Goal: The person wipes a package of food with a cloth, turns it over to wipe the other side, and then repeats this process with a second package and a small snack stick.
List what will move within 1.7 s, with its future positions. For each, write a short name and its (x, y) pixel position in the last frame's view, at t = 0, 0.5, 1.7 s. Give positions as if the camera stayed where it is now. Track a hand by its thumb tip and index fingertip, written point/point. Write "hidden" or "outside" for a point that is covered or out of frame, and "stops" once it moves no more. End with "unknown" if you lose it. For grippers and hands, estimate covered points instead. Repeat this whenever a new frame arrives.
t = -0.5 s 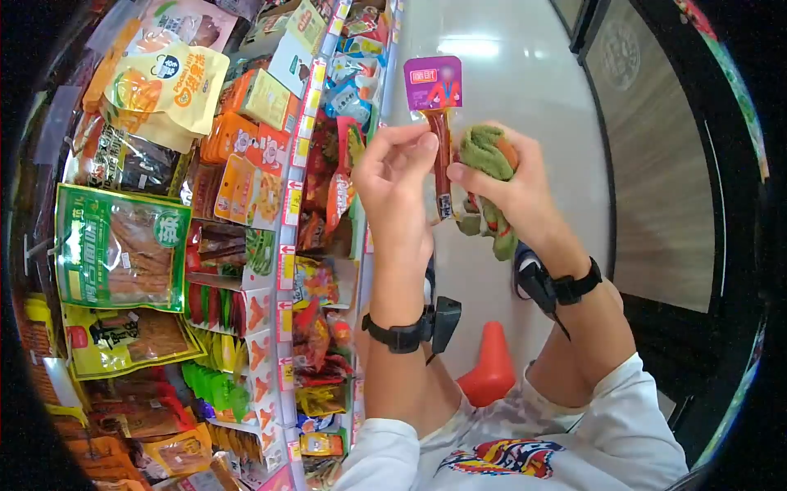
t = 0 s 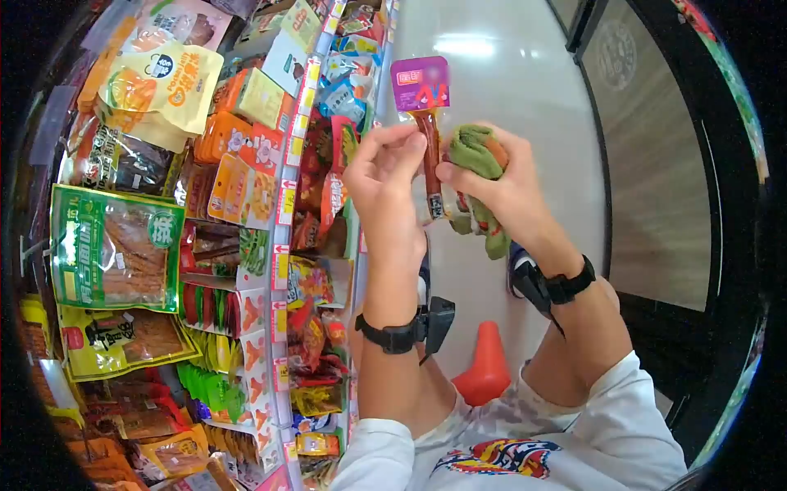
sausage snack stick with purple label: (428, 129) (428, 145) (447, 145)
green and orange cloth: (478, 169) (488, 177) (484, 151)
left hand: (420, 136)/(410, 129) (428, 132)/(426, 126) (458, 160)/(445, 157)
right hand: (444, 169)/(451, 156) (480, 128)/(481, 117) (499, 119)/(478, 106)

